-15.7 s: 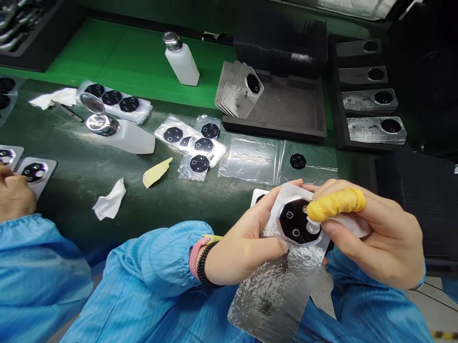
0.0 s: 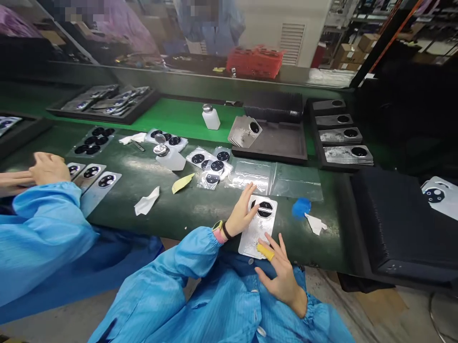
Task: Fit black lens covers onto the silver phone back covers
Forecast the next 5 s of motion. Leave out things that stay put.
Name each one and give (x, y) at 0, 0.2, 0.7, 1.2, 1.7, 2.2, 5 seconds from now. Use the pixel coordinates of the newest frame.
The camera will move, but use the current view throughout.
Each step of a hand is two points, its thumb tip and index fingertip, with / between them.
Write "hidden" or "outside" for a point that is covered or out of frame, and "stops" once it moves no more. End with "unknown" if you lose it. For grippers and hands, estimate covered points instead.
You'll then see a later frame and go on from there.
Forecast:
silver phone back cover: (259, 227) (258, 228) (259, 223) (262, 221) (264, 224) (276, 217) hidden
silver phone back cover: (253, 226) (251, 224) (256, 226) (256, 222) (260, 231) hidden hidden
left hand: (259, 205)/(256, 188) (250, 214)/(246, 195) (252, 208)/(253, 202) (260, 212)/(263, 210) (265, 216)/(269, 207) (259, 222)/(273, 216) (267, 194)/(274, 178)
right hand: (259, 260)/(255, 241) (273, 250)/(273, 227) (284, 234)/(279, 221) (286, 234)/(280, 221) (286, 235)/(281, 220) (274, 231)/(282, 208) unknown

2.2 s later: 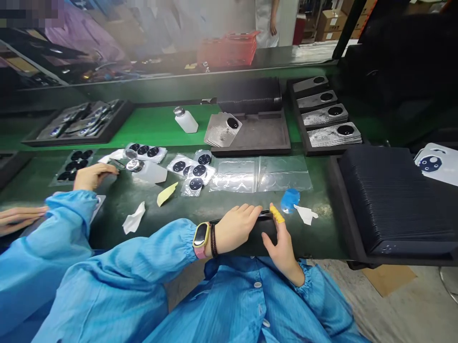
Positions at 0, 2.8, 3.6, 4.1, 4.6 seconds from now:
silver phone back cover: (439, 167) hidden outside (267, 240) (258, 232)
silver phone back cover: hidden hidden hidden (250, 239) (243, 227)
silver phone back cover: hidden hidden hidden (239, 238) (223, 227)
left hand: (243, 223)/(259, 214) (249, 193)/(249, 176) (257, 208)/(264, 199) (247, 234)/(248, 225) (220, 223)/(209, 201)

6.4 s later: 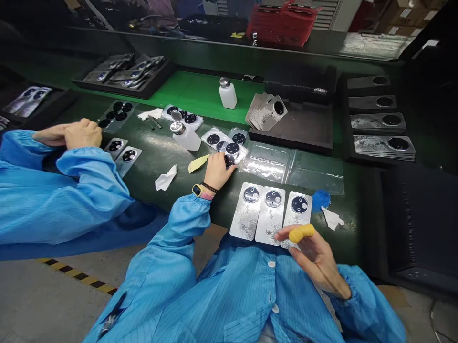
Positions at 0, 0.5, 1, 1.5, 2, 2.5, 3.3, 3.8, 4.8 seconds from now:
clear strip of three black lens covers: (233, 149) (227, 136) (263, 136) (298, 172) (305, 172) (304, 173) (303, 174) (298, 177) (298, 180)
left hand: (230, 163)/(227, 155) (216, 152)/(216, 149) (245, 151)/(254, 147) (276, 164)/(289, 162) (276, 159)/(271, 160) (280, 163)/(267, 162) (280, 164)/(274, 163) (278, 166)/(279, 163) (289, 196)/(298, 169)

